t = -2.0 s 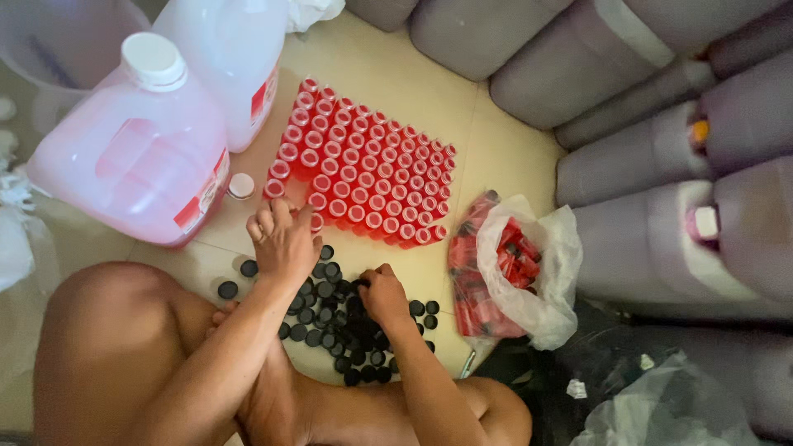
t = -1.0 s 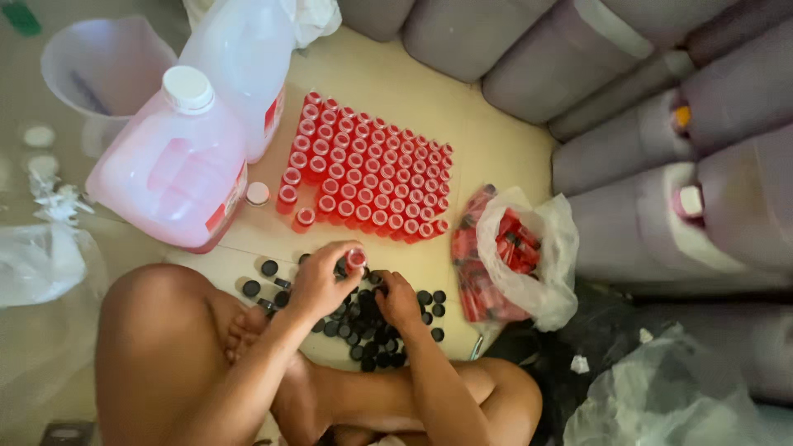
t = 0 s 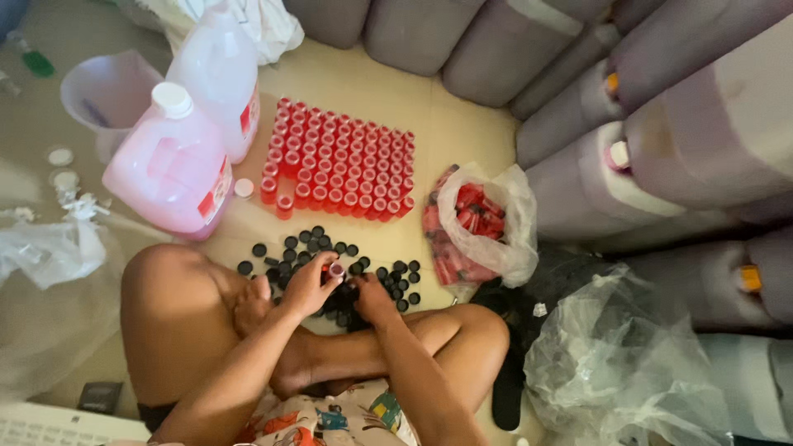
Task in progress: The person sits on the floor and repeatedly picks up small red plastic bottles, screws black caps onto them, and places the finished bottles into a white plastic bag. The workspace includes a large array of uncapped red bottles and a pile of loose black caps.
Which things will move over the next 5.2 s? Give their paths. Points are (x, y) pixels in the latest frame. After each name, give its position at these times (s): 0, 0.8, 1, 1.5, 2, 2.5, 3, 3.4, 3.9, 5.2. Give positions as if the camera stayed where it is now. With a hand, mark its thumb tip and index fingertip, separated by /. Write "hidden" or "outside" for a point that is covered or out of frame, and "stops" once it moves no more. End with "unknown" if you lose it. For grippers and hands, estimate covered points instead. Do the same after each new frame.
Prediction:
small red bottle: (335, 271) (338, 260) (336, 253) (343, 255) (382, 259) (384, 268) (386, 274) (393, 292) (384, 273) (454, 255)
black bottle cap: hidden hidden hidden (364, 284) (403, 253) (398, 257) (400, 262) (401, 270) hidden (461, 246)
left hand: (340, 279)/(337, 257) (346, 270)/(344, 250) (344, 263)/(342, 243) (352, 262)/(348, 240) (391, 266)/(405, 253) (390, 274)/(390, 278) (409, 286)/(383, 282) (403, 318)/(394, 304) (402, 301)/(381, 295) (459, 271)/(457, 257)
right hand: (355, 302)/(350, 282) (344, 298)/(340, 287) (345, 296)/(343, 284) (366, 276)/(362, 267) (392, 259)/(395, 238) (398, 268)/(386, 248) (392, 271)/(396, 254) (384, 280)/(415, 269) (379, 250)/(399, 264) (445, 244)/(456, 245)

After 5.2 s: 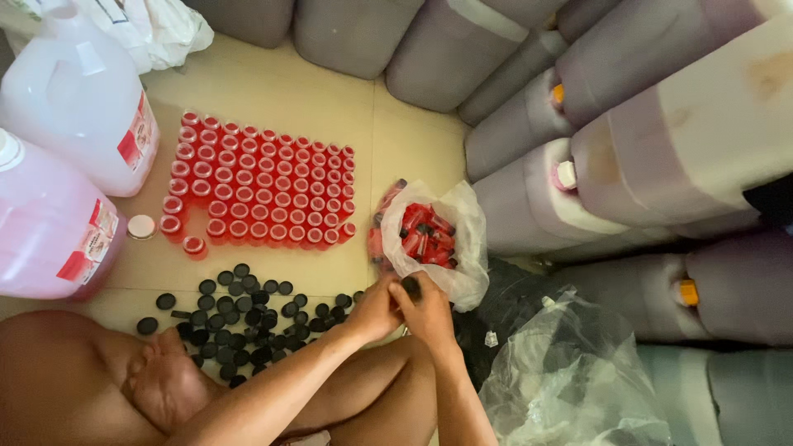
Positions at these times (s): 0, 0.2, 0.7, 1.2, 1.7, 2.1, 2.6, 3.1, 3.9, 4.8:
small red bottle: (403, 295) (412, 291) (413, 255) hidden hidden hidden hidden hidden hidden hidden
small red bottle: (195, 248) (195, 248) (195, 248) (195, 248) (206, 251) (230, 259) (287, 308) (294, 324) (314, 311) (324, 312)
black bottle cap: (410, 285) (429, 281) (410, 261) hidden hidden hidden hidden hidden hidden hidden
black bottle cap: hidden hidden hidden (289, 288) (295, 296) (294, 273) (304, 304) (310, 326) (316, 300) (325, 298)
left hand: (408, 313)/(406, 296) (415, 303)/(418, 277) (367, 298)/(365, 282) (205, 266)/(179, 249) (217, 256)/(206, 242) (244, 265)/(237, 245) (308, 314)/(307, 291) (313, 340)/(326, 309) (339, 322)/(338, 302) (341, 325)/(340, 317)
right hand: (391, 285)/(404, 283) (408, 281)/(422, 274) (404, 258)/(407, 252) (288, 295)/(290, 280) (293, 302)/(291, 288) (290, 284)/(307, 281) (303, 317)/(293, 292) (314, 342)/(298, 314) (311, 314)/(312, 289) (318, 314)/(313, 292)

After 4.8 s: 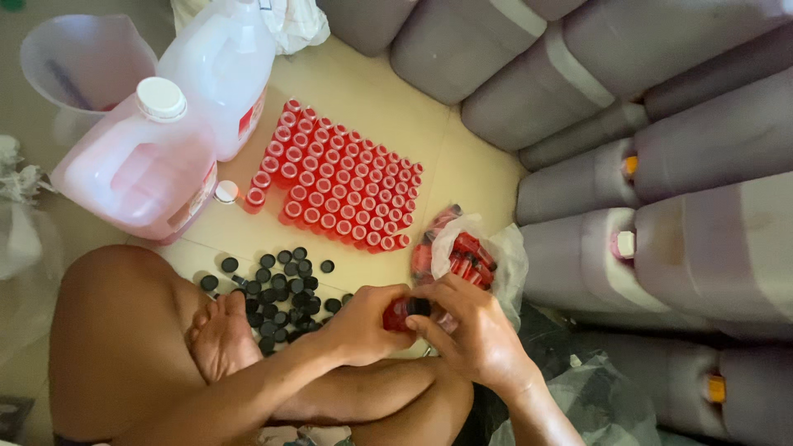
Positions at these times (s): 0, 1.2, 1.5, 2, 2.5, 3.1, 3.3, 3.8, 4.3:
small red bottle: (396, 315) (395, 344) (391, 343) (391, 338) (392, 299) (472, 283) (472, 279) hidden hidden
black bottle cap: (419, 306) hidden hidden hidden (403, 290) (488, 270) hidden hidden hidden
left hand: (416, 333)/(415, 325) (401, 352)/(396, 354) (403, 350)/(397, 353) (401, 342)/(393, 335) (407, 303)/(405, 297) (430, 281)/(437, 273) (397, 253)/(399, 241) (387, 247)/(397, 230) (386, 295)/(394, 282)
right hand: (410, 319)/(407, 297) (404, 324)/(415, 340) (402, 326)/(412, 341) (404, 317)/(408, 334) (385, 329)/(399, 303) (472, 296)/(496, 294) (402, 306)/(406, 301) (374, 312)/(378, 300) (370, 314)/(375, 305)

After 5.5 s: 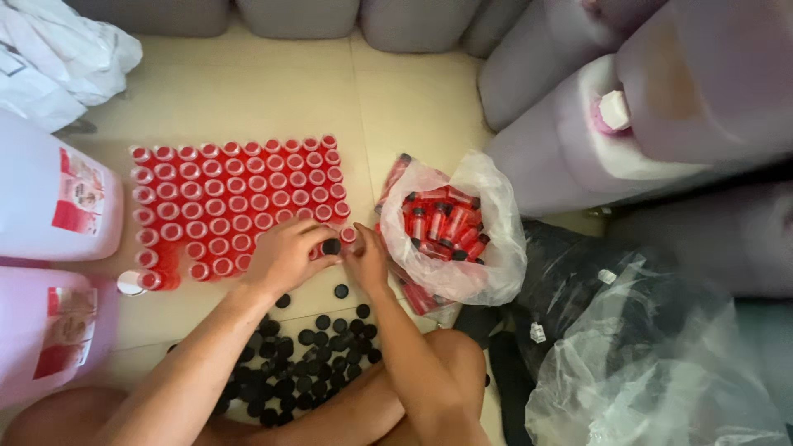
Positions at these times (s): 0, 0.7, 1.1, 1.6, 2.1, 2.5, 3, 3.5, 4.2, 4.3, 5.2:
small red bottle: (349, 237) (362, 312) (358, 375) (358, 405) (358, 445) (357, 442) (357, 438) hidden hidden hidden hidden
black bottle cap: (331, 247) (358, 300) (355, 357) (347, 396) hidden hidden hidden hidden hidden hidden hidden
left hand: (341, 263)/(337, 238) (362, 316)/(365, 292) (360, 371)/(364, 337) (355, 399)/(331, 394) (355, 395)/(315, 392) outside/(312, 440) (369, 405)/(332, 402) outside outside outside (301, 361)/(304, 353)
right hand: (345, 254)/(354, 223) (353, 315)/(363, 290) (335, 372)/(349, 342) (340, 423)/(353, 365) (336, 409)/(344, 396) (343, 397)/(339, 387) (334, 398)/(352, 397) outside outside outside (445, 268)/(460, 252)

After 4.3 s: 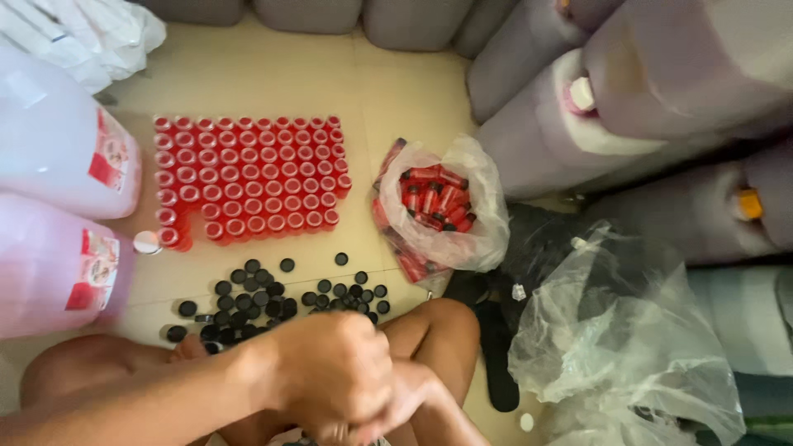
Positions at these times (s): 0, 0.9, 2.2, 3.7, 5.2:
small red bottle: (330, 219) (330, 219) (316, 204) (295, 294) (337, 338)
black bottle cap: hidden hidden (362, 261) (319, 283) hidden
left hand: (380, 406)/(354, 396) (308, 313)/(310, 307) (336, 214)/(335, 216) (341, 307)/(324, 247) (372, 348)/(346, 352)
right hand: (368, 431)/(347, 410) (439, 234)/(452, 221) (358, 267)/(356, 258) (309, 299)/(305, 271) (304, 323)/(350, 321)

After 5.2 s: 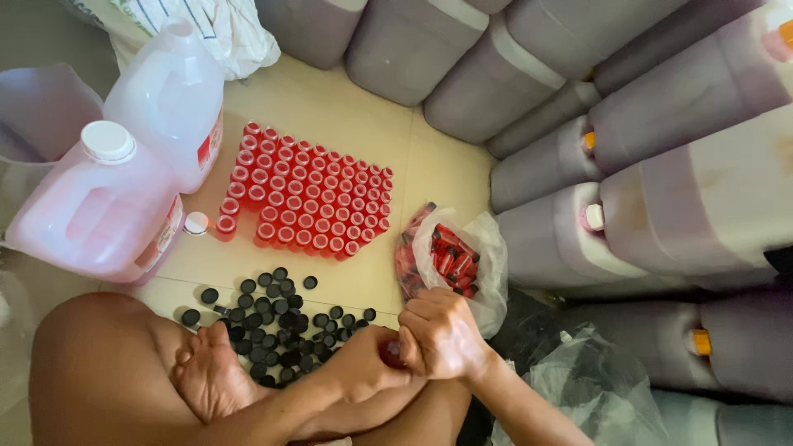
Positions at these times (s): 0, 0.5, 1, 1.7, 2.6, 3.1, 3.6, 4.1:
small red bottle: (393, 353) (363, 373) (377, 321) (473, 278) hidden hidden hidden hidden
small red bottle: (349, 249) (349, 249) (349, 249) (349, 249) (349, 249) (350, 248) (365, 276) (373, 307)
black bottle cap: hidden hidden (389, 313) (473, 269) hidden hidden hidden hidden
black bottle cap: hidden hidden hidden hidden hidden hidden (383, 310) (421, 308)
left hand: (413, 372)/(392, 369) (380, 385)/(368, 385) (391, 338)/(384, 318) (335, 342)/(334, 327) (344, 263)/(338, 244) (350, 254)/(342, 245) (365, 284)/(368, 271) (391, 324)/(384, 296)
right hand: (398, 328)/(421, 339) (372, 346)/(383, 362) (376, 321)/(392, 314) (465, 279)/(480, 264) (362, 322)/(362, 309) (370, 324)/(367, 316) (381, 316)/(378, 310) (408, 319)/(419, 291)

